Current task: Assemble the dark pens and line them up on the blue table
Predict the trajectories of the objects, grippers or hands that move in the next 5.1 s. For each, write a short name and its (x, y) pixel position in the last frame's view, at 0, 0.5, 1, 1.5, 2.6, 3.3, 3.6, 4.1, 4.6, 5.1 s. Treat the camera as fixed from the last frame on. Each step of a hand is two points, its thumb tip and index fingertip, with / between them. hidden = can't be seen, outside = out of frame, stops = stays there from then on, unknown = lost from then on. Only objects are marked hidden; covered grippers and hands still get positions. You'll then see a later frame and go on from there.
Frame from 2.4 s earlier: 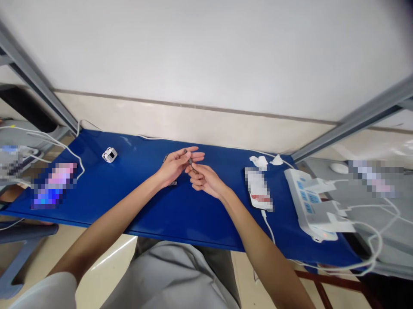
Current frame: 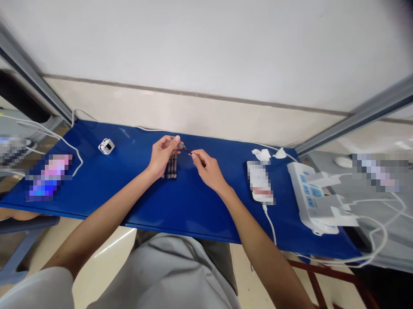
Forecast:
dark pen: (186, 150) (180, 146) (181, 145) (175, 143) (183, 149) (189, 154) (189, 153) stops
left hand: (179, 136)/(177, 144) (170, 130)/(172, 136) (171, 131)/(173, 136) (168, 128)/(169, 134) (179, 138)/(180, 140) (195, 159)/(193, 155) (195, 159)/(193, 155) (193, 155)/(191, 152) (192, 154)/(191, 150) (191, 151)/(190, 149)

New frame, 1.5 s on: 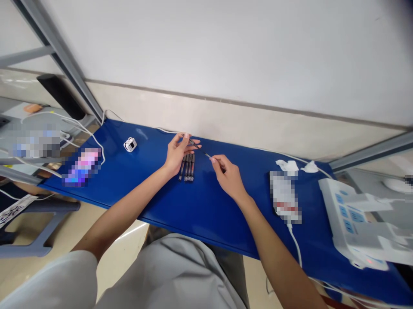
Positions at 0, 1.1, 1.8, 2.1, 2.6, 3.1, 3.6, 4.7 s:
dark pen: (195, 147) (203, 153) (208, 159) (208, 158) (207, 155) (207, 155) (208, 155) (211, 155)
left hand: (190, 132)/(190, 138) (201, 142)/(200, 145) (215, 165)/(213, 161) (215, 164)/(212, 160) (214, 161)/(211, 157) (213, 160)/(211, 155) (211, 156)/(210, 153) (215, 156)/(214, 155)

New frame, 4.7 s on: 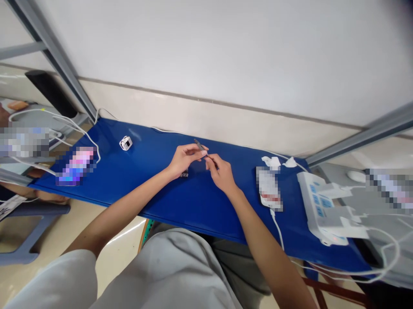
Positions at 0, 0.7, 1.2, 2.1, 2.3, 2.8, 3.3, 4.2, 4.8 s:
dark pen: (205, 152) (203, 152) (205, 150) (216, 151) (219, 152) (235, 162) (237, 167) (208, 162) (198, 163)
dark pen: hidden hidden hidden hidden hidden (171, 161) (170, 161) (174, 161) (196, 141)
left hand: (209, 152)/(207, 151) (205, 150)/(202, 153) (204, 148)/(204, 149) (202, 147)/(202, 145) (206, 152)/(205, 149) (186, 143)/(185, 140) (181, 147)/(183, 143) (182, 152)/(180, 151) (187, 133)/(188, 132)
right hand: (208, 159)/(206, 164) (206, 160)/(203, 160) (207, 156)/(203, 159) (221, 148)/(219, 153) (226, 145)/(223, 153) (247, 142)/(242, 155) (252, 149)/(248, 161) (198, 166)/(200, 158) (198, 163)/(203, 154)

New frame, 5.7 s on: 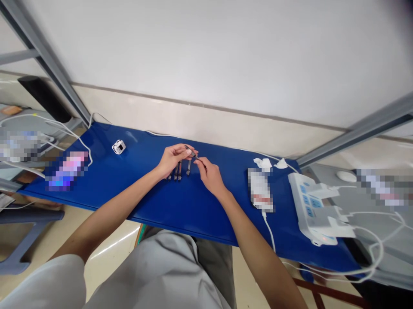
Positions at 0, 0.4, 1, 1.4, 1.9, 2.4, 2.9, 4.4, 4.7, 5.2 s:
left hand: (192, 151)/(194, 150) (192, 151)/(194, 150) (193, 151)/(189, 150) (193, 151)/(191, 148) (193, 151)/(188, 154) (195, 153)/(186, 155) (195, 153)/(186, 155) (182, 140)/(182, 142) (196, 154)/(194, 153) (199, 160)/(196, 157)

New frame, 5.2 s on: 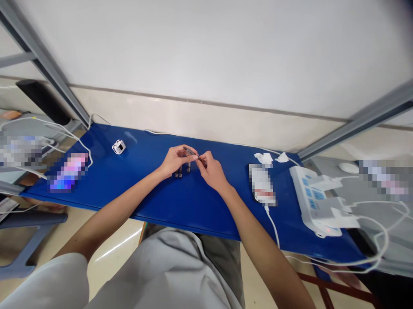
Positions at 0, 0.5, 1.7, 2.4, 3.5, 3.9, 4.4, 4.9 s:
dark pen: (195, 155) (195, 156) (192, 153) (191, 152) (196, 153) (196, 153) (196, 152) (211, 143)
left hand: (199, 156)/(197, 154) (199, 157)/(197, 155) (198, 153)/(195, 153) (197, 153)/(195, 152) (195, 151)/(194, 150) (195, 151)/(194, 150) (196, 151)/(194, 149) (185, 140)/(187, 142)
right hand: (196, 159)/(200, 161) (196, 159)/(200, 160) (197, 158)/(196, 158) (197, 157)/(196, 156) (204, 149)/(200, 158) (205, 149)/(201, 158) (206, 150)/(202, 155) (228, 140)/(224, 147)

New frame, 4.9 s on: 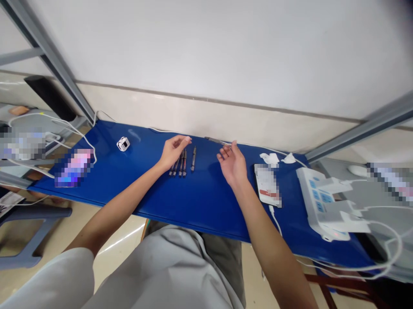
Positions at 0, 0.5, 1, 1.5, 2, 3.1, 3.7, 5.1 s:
dark pen: (218, 142) (235, 160) (239, 164) (237, 162) (208, 151) (196, 156) stops
dark pen: (173, 167) (173, 167) (173, 167) (170, 163) (174, 149) (196, 154) stops
left hand: (190, 139)/(191, 141) (184, 149)/(184, 148) (184, 149)/(183, 149) (178, 154)/(175, 157) (178, 144)/(176, 144) (191, 150)/(195, 145) (189, 147)/(190, 147) (189, 147)/(186, 147)
right hand: (234, 139)/(230, 147) (250, 137)/(240, 153) (258, 144)/(249, 161) (253, 144)/(247, 160) (210, 150)/(208, 150) (198, 159)/(196, 160) (197, 161)/(196, 163) (201, 159)/(197, 161)

